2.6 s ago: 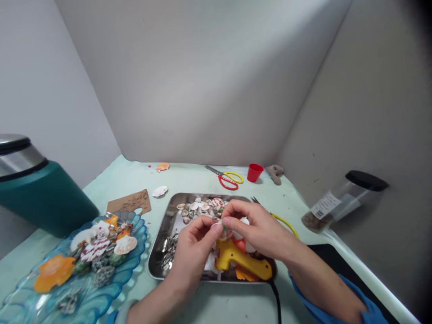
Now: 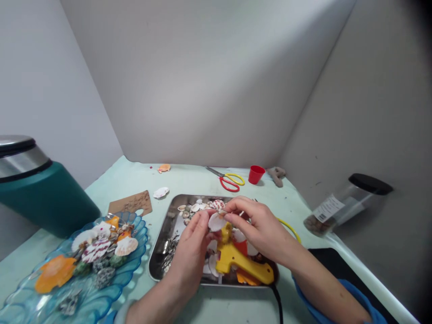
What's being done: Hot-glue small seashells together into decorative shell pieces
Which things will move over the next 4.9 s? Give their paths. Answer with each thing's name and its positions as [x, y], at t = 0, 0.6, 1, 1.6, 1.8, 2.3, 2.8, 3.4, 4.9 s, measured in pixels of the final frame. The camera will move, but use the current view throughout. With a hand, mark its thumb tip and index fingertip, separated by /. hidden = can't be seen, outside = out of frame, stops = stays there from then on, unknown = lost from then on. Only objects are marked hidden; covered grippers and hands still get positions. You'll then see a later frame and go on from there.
pink-and-white scallop shell piece with green bead: [217, 221] [216, 231] [214, 234] [214, 236] [214, 237] [213, 225] [207, 223] [208, 222] [211, 226]
yellow hot glue gun: [238, 257] [238, 257] [238, 257] [238, 257] [238, 257] [238, 257] [232, 256] [258, 224] [255, 236]
left hand: [210, 215]/[219, 211] [219, 220]/[217, 218] [216, 219]/[218, 223] [217, 221]/[216, 226] [217, 221]/[217, 226] [218, 219]/[222, 227] [212, 218]/[214, 222] [214, 214]/[214, 224] [218, 217]/[218, 233]
right hand: [229, 214]/[228, 221] [226, 220]/[230, 229] [223, 225]/[227, 233] [220, 225]/[225, 233] [221, 227]/[227, 235] [224, 216]/[230, 225] [239, 268]/[234, 249] [247, 237]/[240, 229] [244, 253]/[237, 247]

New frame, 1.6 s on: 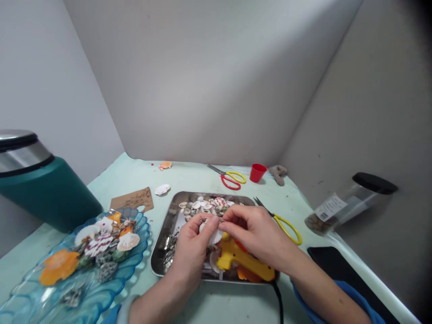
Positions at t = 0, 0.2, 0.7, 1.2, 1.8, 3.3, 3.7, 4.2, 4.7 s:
pink-and-white scallop shell piece with green bead: [215, 233] [215, 233] [215, 222] [209, 220] [210, 219] stops
yellow hot glue gun: [239, 256] [239, 256] [239, 256] [233, 253] [260, 221] [256, 233] stops
left hand: [218, 217]/[217, 223] [219, 217]/[219, 223] [220, 216]/[223, 224] [214, 215]/[215, 219] [216, 211]/[215, 221] [220, 214]/[220, 230] [221, 216]/[221, 231] [220, 215]/[220, 231] [227, 222]/[220, 228]
right hand: [222, 222]/[227, 230] [222, 224]/[229, 232] [226, 213]/[231, 222] [240, 265]/[235, 246] [249, 234]/[241, 226] [246, 250]/[238, 244] stops

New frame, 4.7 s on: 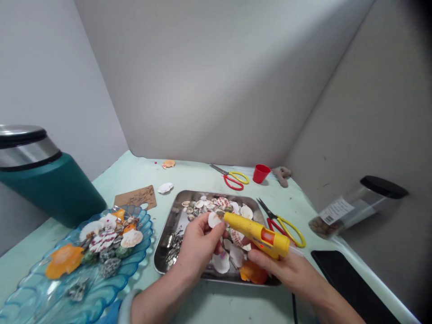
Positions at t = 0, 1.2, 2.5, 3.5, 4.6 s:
left hand: [231, 222]/[224, 228] [217, 210]/[221, 225] [224, 217]/[226, 230] [227, 218]/[226, 227] [223, 214]/[223, 223]
right hand: [249, 252]/[241, 244] [249, 248]/[250, 251] [250, 251]/[243, 246] [252, 246]/[245, 241] [252, 247]/[246, 245]

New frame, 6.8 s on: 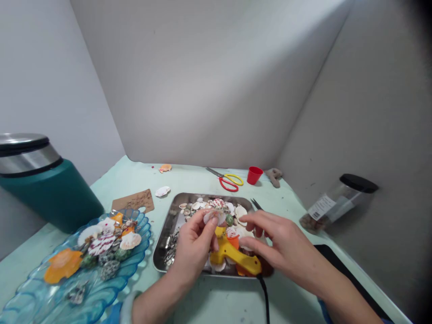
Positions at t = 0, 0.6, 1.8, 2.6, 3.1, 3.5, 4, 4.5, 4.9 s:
pink-and-white scallop shell piece with green bead: [215, 217] [219, 223] [218, 229] [218, 227] [216, 224] [218, 237] [221, 230] [225, 228] [226, 229]
left hand: [221, 217]/[221, 219] [228, 220]/[224, 220] [229, 221]/[225, 223] [226, 219]/[224, 223] [222, 217]/[220, 209] [223, 234]/[224, 211] [219, 212]/[226, 216] [227, 222]/[224, 224] [227, 222]/[225, 224]
right hand: [242, 237]/[239, 224] [233, 220]/[235, 230] [231, 225]/[233, 236] [231, 224]/[233, 234] [235, 223]/[231, 222] [231, 232]/[220, 219] [232, 230]/[227, 231] [230, 229]/[233, 234] [230, 226]/[234, 234]

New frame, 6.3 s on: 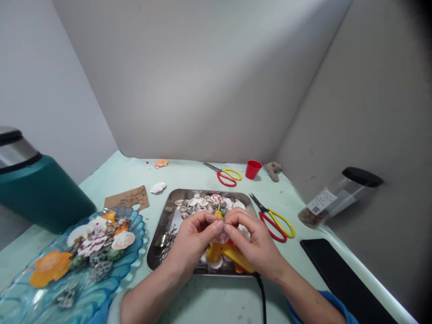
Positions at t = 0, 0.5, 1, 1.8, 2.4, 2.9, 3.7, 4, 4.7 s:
pink-and-white scallop shell piece with green bead: [221, 232] [221, 229] [221, 230] [222, 226] [222, 228] [223, 226] [224, 225] stops
left hand: [227, 221]/[224, 227] [224, 219]/[218, 224] [224, 220]/[221, 217] [220, 217]/[221, 222] [221, 217]/[223, 219] [220, 215]/[224, 217] [220, 217]/[223, 222] [221, 217]/[226, 220] [222, 217]/[227, 221]
right hand: [228, 225]/[230, 236] [227, 223]/[230, 232] [227, 225]/[231, 234] [227, 222]/[232, 232] [227, 224]/[231, 234] [229, 223]/[231, 233] [231, 219]/[232, 232] [233, 218]/[233, 232] [234, 217]/[235, 230]

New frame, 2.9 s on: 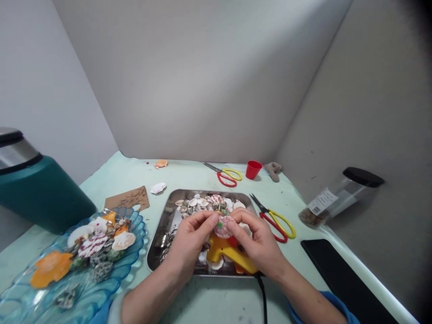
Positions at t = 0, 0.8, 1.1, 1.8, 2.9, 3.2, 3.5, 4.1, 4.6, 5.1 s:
left hand: [221, 216]/[224, 217] [221, 218]/[224, 223] [221, 218]/[226, 221] [222, 218]/[228, 222] [224, 221]/[224, 228] [224, 221]/[225, 227] [221, 216]/[222, 215] [225, 220]/[224, 222] [229, 225]/[225, 228] [228, 229]/[227, 234]

